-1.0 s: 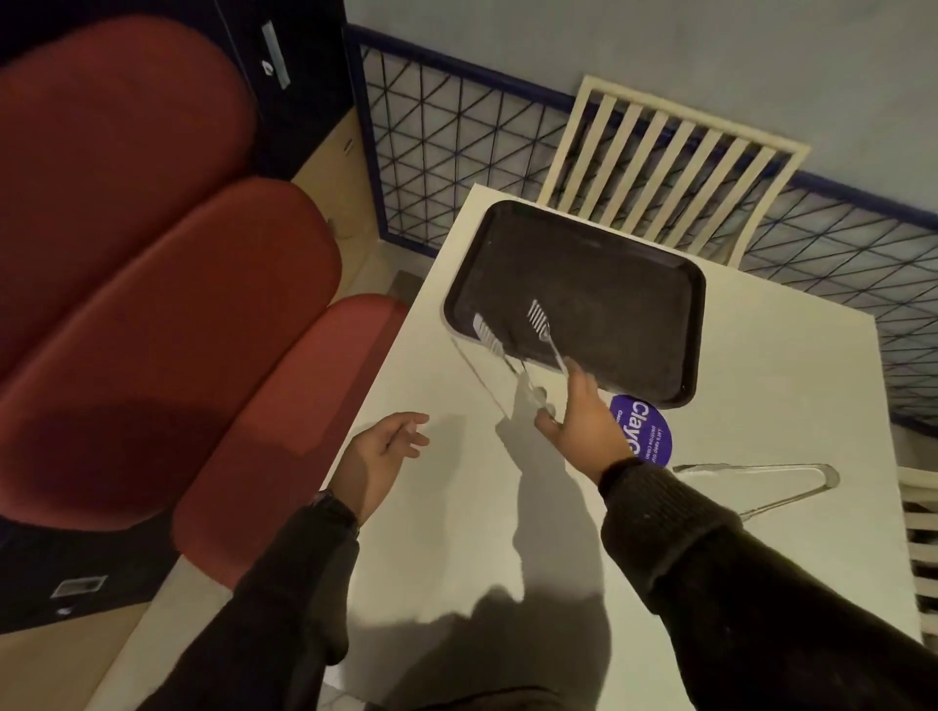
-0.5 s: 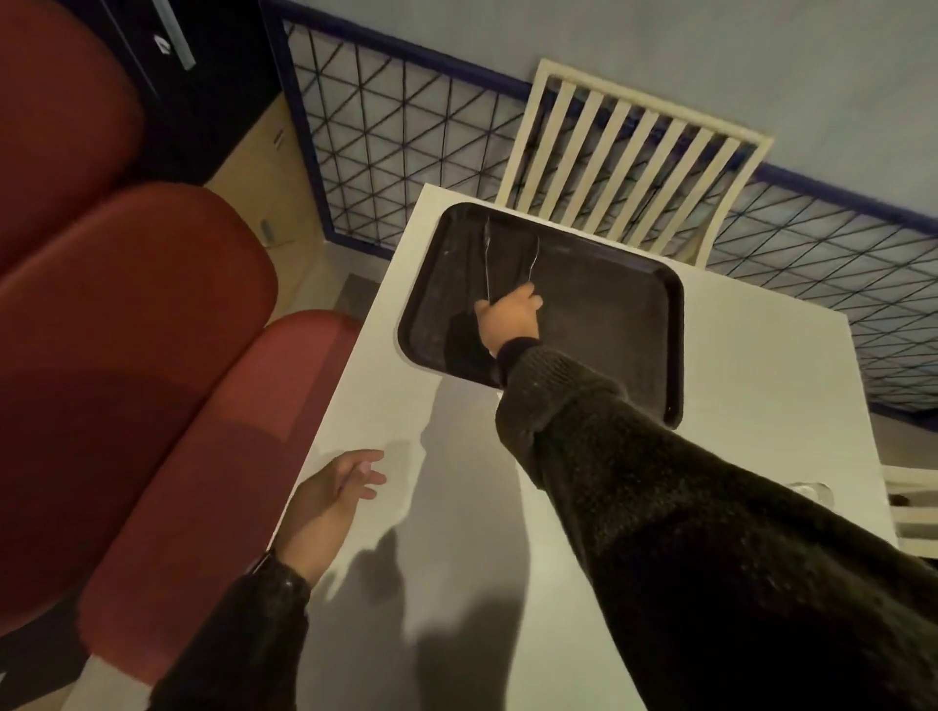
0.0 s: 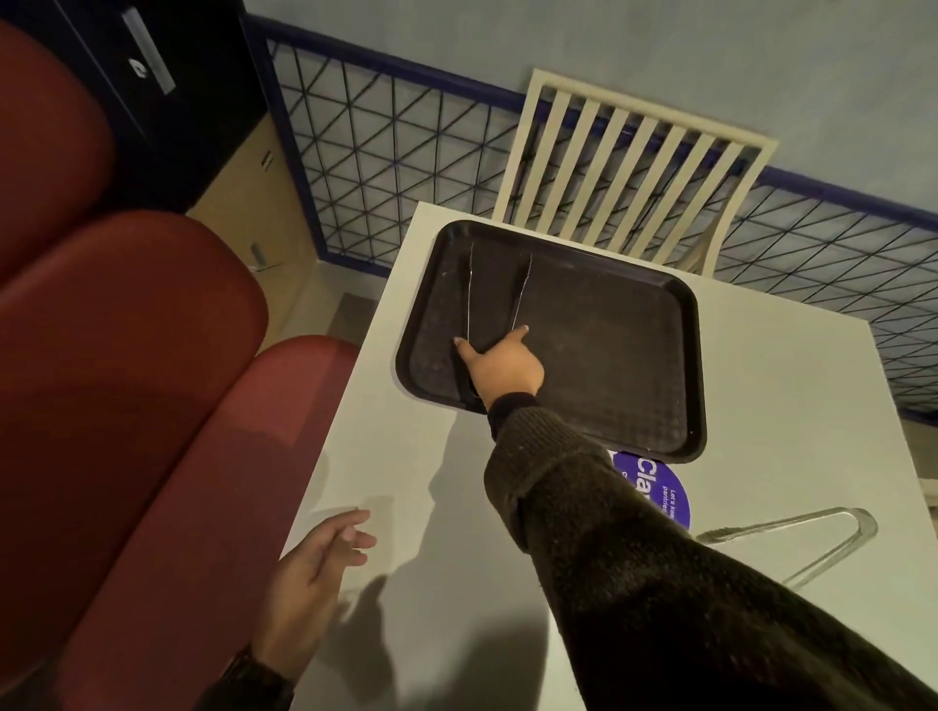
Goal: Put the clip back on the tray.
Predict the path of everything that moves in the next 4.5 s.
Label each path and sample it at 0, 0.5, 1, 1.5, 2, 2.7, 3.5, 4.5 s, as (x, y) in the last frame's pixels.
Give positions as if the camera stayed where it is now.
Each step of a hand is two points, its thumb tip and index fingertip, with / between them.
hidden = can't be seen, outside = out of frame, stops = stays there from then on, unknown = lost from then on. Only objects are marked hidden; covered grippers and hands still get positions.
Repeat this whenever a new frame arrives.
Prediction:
metal tongs with slotted tips: (799, 542) (799, 542) (799, 542) (799, 542) (799, 542) (799, 542) (733, 492) (541, 324)
left hand: (350, 532)/(374, 521) (355, 537)/(381, 524) (358, 529)/(386, 524) (356, 520)/(382, 517) (442, 506)/(472, 511) (704, 594)/(708, 588) (555, 540)/(579, 540) (334, 385)/(355, 385)
right hand: (463, 337)/(535, 324) (449, 321)/(521, 311) (444, 324)/(512, 307) (439, 328)/(514, 317) (608, 498)/(643, 453) (857, 575)/(820, 506) (716, 527)/(747, 488) (513, 321)/(561, 316)

